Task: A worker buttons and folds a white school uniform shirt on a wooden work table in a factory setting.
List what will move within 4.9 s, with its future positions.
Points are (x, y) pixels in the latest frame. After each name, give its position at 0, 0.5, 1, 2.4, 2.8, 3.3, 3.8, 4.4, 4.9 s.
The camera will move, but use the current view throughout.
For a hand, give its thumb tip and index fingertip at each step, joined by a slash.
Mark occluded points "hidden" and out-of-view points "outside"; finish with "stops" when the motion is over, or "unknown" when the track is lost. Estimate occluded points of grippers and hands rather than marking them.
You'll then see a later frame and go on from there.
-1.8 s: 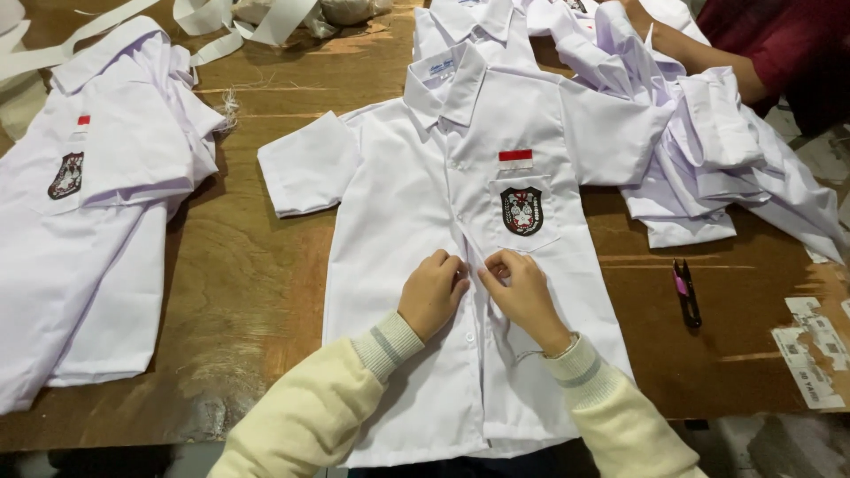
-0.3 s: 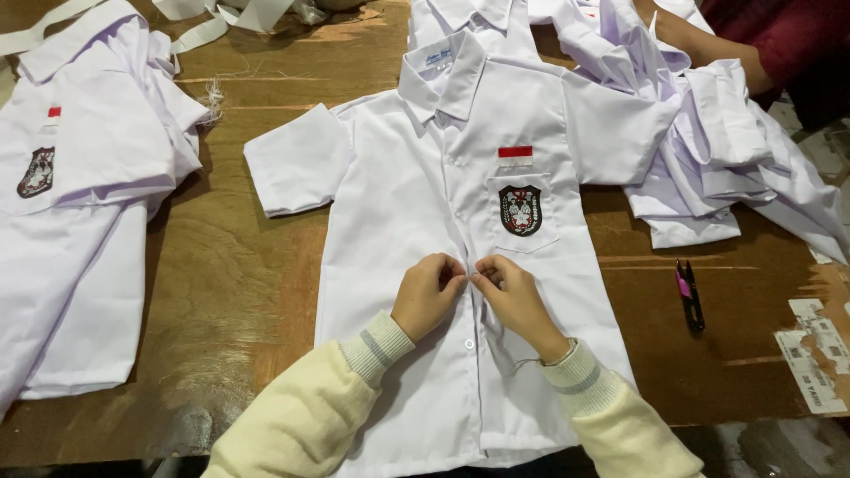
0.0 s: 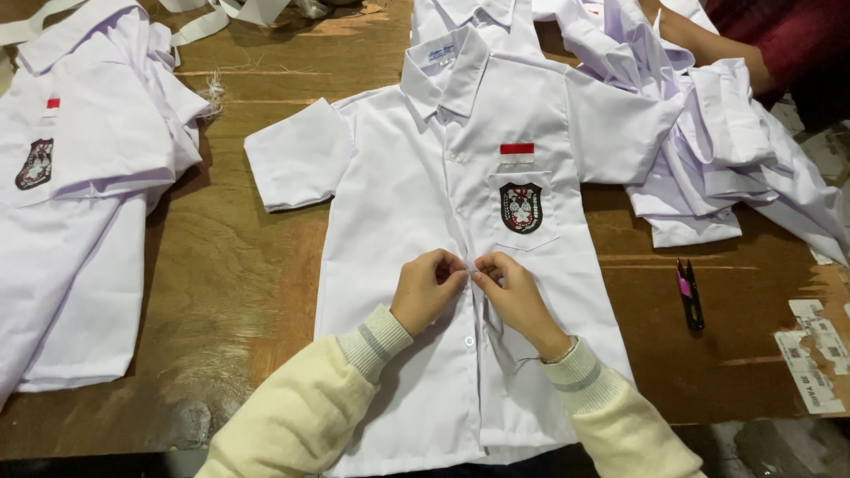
left hand: (465, 273)/(460, 271) (464, 274)/(462, 269) (465, 273)/(462, 269) (464, 274)/(455, 270) (463, 274)/(453, 270) (466, 274)/(453, 267) (470, 269)/(450, 263) (461, 267)/(438, 265) (455, 266)/(436, 268)
right hand: (473, 274)/(474, 267) (473, 273)/(473, 266) (476, 274)/(472, 268) (472, 270)/(477, 259) (474, 275)/(487, 260) (475, 269)/(489, 242) (469, 276)/(482, 252) (462, 283)/(479, 257) (462, 284)/(476, 259)

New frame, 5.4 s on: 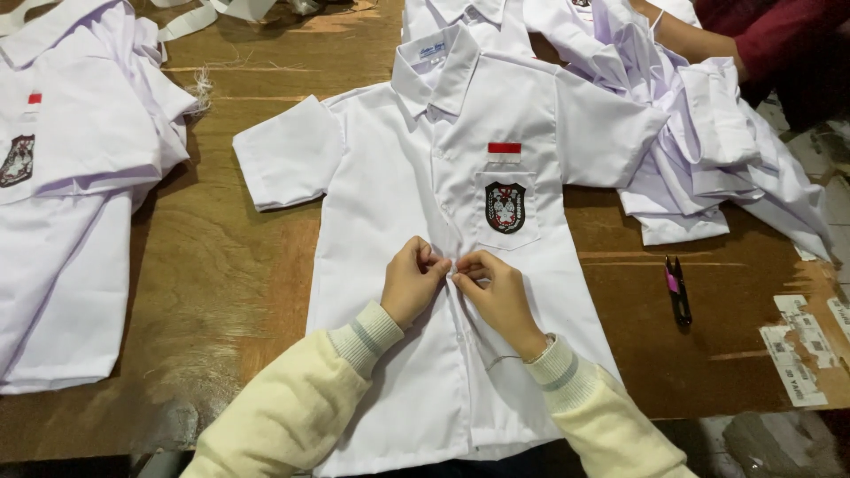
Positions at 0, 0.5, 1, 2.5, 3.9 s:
left hand: (446, 262)/(426, 263) (446, 273)/(425, 263) (457, 271)/(428, 260) (434, 252)/(437, 233) (443, 248)/(438, 211)
right hand: (457, 276)/(459, 267) (454, 270)/(457, 269) (464, 271)/(470, 271) (439, 379)/(451, 317) (469, 446)/(457, 461)

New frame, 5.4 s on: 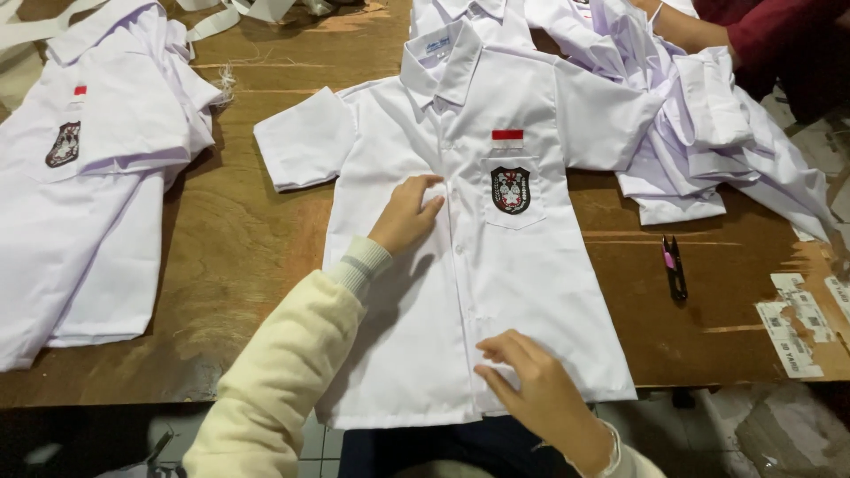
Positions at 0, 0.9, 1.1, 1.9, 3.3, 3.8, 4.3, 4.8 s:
white short-sleeved school uniform shirt: (456, 220) (458, 220) (459, 220) (459, 190) (458, 193) stops
left hand: (440, 199)/(440, 180) (366, 198)/(327, 199) (354, 204)/(319, 202) (338, 159)/(321, 156) (471, 257)/(462, 254) (463, 257)/(461, 250) (466, 257)/(461, 247) (464, 259)/(455, 252)
right hand: (478, 370)/(480, 352) (564, 222)/(581, 218) (565, 221)/(575, 224) (556, 165)/(574, 165) (482, 234)/(482, 241) (485, 252)/(485, 247) (479, 252)/(473, 249) (482, 254)/(475, 251)

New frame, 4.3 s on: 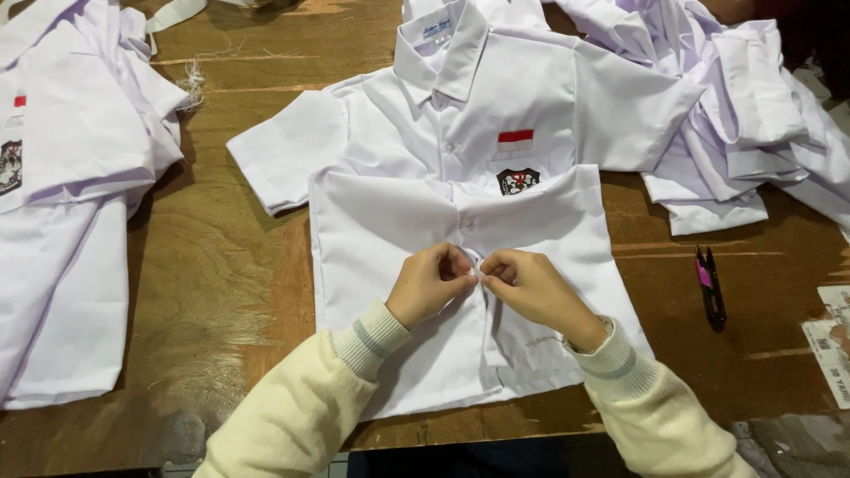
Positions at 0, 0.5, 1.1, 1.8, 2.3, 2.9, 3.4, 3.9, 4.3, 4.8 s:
left hand: (473, 283)/(467, 271) (471, 285)/(461, 276) (469, 277)/(456, 272) (468, 282)/(451, 273) (478, 284)/(461, 273) (469, 278)/(448, 272) (466, 278)/(458, 263) (469, 278)/(461, 249) stops
right hand: (489, 281)/(482, 276) (492, 281)/(484, 276) (490, 280)/(479, 277) (475, 293)/(478, 285) (472, 290)/(480, 285) (478, 295)/(480, 282) stops

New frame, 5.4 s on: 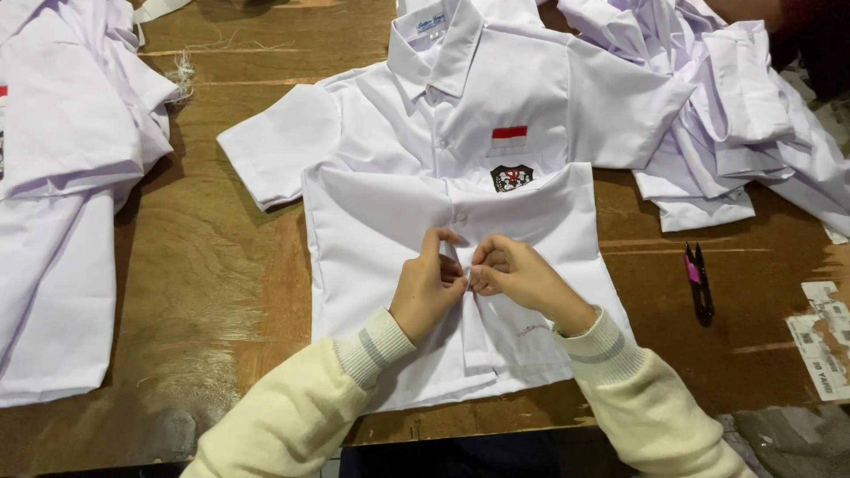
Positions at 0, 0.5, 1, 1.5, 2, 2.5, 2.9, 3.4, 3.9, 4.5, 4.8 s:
white short-sleeved school uniform shirt: (458, 208) (458, 208) (457, 209) (457, 208) (457, 210) (457, 209) (457, 209) (457, 210) (456, 214) (457, 224) (456, 227)
left hand: (464, 281)/(455, 243) (463, 283)/(456, 248) (463, 282)/(452, 253) (463, 279)/(450, 254) (462, 280)/(446, 250) (465, 278)/(449, 250) (459, 279)/(442, 254) (462, 283)/(445, 256) (477, 305)/(459, 259) (465, 315)/(466, 275) (462, 310)/(472, 279)
right hand: (473, 273)/(472, 264) (473, 270)/(472, 258) (474, 269)/(471, 262) (470, 278)/(467, 263) (472, 278)/(467, 264) (471, 279)/(472, 256) (470, 282)/(472, 259) (472, 279)/(471, 264) (472, 308)/(486, 285) (477, 400)/(486, 379) (474, 403)/(483, 402)

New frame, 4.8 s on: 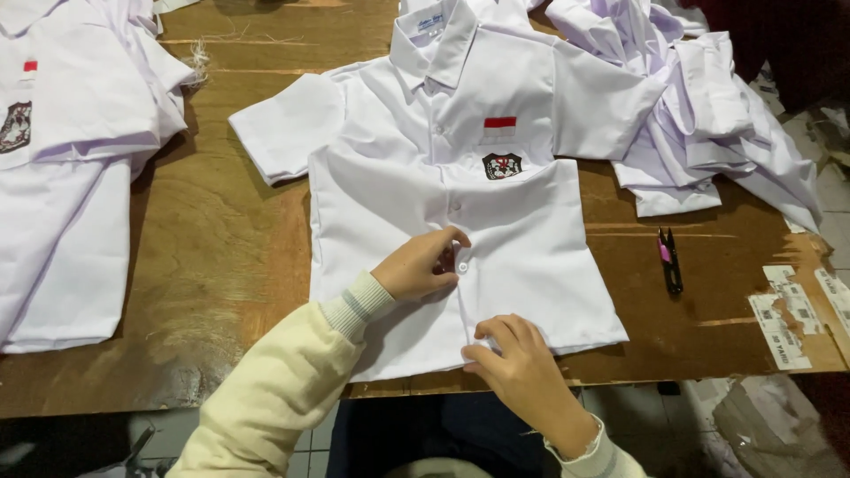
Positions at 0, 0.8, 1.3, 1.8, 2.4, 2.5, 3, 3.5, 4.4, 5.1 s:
white short-sleeved school uniform shirt: (453, 199) (455, 199) (454, 199) (454, 203) (455, 208) (455, 208) (453, 207) (452, 207) (450, 213) (453, 230)
left hand: (457, 278)/(466, 250) (450, 262)/(467, 245) (431, 245)/(460, 239) (413, 185)/(415, 168) (426, 186)/(419, 156) (439, 181)/(441, 158) (457, 210)/(456, 173) (460, 210)/(456, 172) (333, 265)/(304, 292) (297, 384)/(283, 360)
right hand: (466, 360)/(474, 357) (475, 365)/(476, 372) (474, 364)/(468, 354) (477, 365)/(473, 369) (474, 382)/(472, 378) (473, 385)/(466, 370) (477, 383)/(466, 380) (441, 392)/(452, 328) (594, 290)/(617, 280) (614, 373)/(627, 359)

